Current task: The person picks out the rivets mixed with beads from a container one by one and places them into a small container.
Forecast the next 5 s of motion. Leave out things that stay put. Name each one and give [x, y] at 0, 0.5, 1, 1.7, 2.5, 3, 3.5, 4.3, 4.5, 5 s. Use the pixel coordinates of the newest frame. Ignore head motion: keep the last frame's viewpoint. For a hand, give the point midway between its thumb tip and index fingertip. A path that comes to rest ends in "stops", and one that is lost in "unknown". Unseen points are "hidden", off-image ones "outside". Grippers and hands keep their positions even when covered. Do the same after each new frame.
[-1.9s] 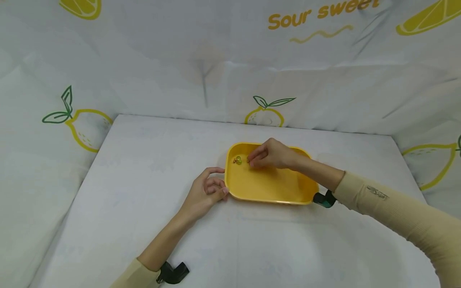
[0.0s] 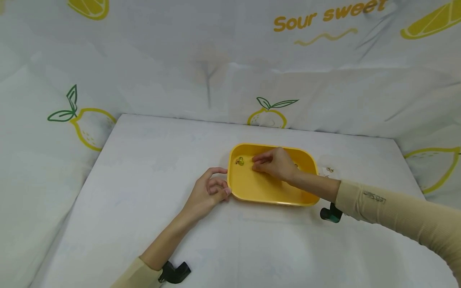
small metal rivet: hidden hidden hidden hidden [251, 161] [261, 156] [271, 155] [293, 150] [309, 149] [330, 154]
right hand: [259, 165] [262, 166] [259, 168] [257, 166] [260, 163] [269, 159] [279, 158] [302, 153] [317, 152] [338, 158]

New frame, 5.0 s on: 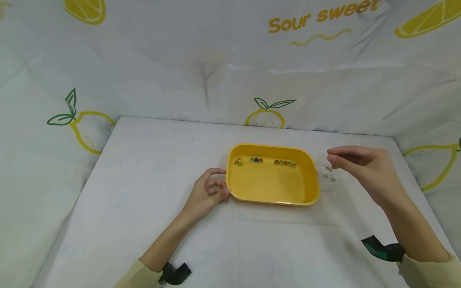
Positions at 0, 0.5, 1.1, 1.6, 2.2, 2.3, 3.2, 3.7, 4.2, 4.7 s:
small metal rivet: [328, 154] [338, 159] [343, 164] [342, 166] [340, 166] [340, 166] [339, 166] hidden hidden hidden
right hand: [336, 158] [347, 163] [352, 168] [352, 169] [350, 170] [350, 170] [350, 170] [352, 169] [343, 162] [321, 154]

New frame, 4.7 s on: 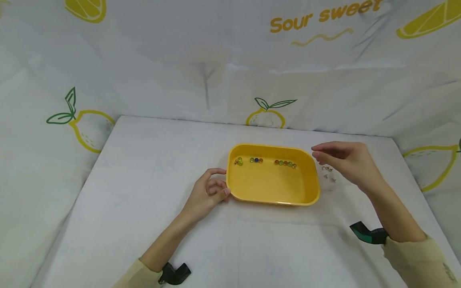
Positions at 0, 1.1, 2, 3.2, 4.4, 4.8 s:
right hand: [321, 154] [269, 154] [249, 159] [241, 166] stops

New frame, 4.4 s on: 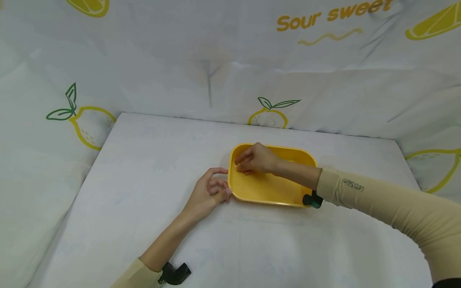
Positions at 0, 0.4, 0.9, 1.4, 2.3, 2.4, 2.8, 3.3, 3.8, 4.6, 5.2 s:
small copper rivet: hidden hidden hidden hidden [238, 158] [238, 157] [248, 154] [259, 150] [278, 148] [303, 147] [330, 150]
right hand: [242, 167] [241, 168] [240, 169] [240, 169] [244, 161] [246, 159] [256, 155] [267, 153] [286, 151] [311, 150] [339, 155]

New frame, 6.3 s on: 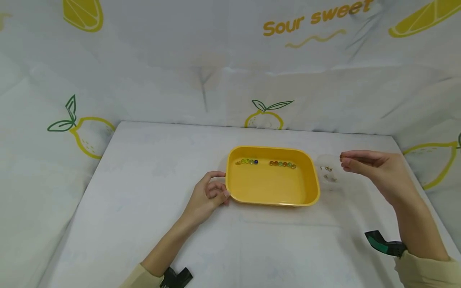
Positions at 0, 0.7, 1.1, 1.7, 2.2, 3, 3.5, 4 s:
right hand: [350, 162] [350, 166] [350, 167] [349, 168] [349, 167] [333, 161] [306, 155] [278, 158]

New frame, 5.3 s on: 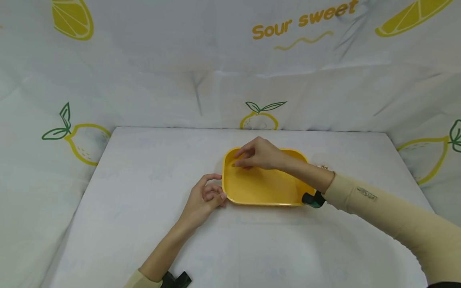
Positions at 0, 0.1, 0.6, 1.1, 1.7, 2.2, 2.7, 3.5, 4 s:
small gold rivet: [233, 166] [233, 166] hidden hidden hidden [233, 172] [236, 173] [238, 177] [241, 180]
right hand: [241, 163] [240, 164] [238, 165] [238, 166] [237, 168] [238, 172] [240, 170] [244, 176] [247, 179]

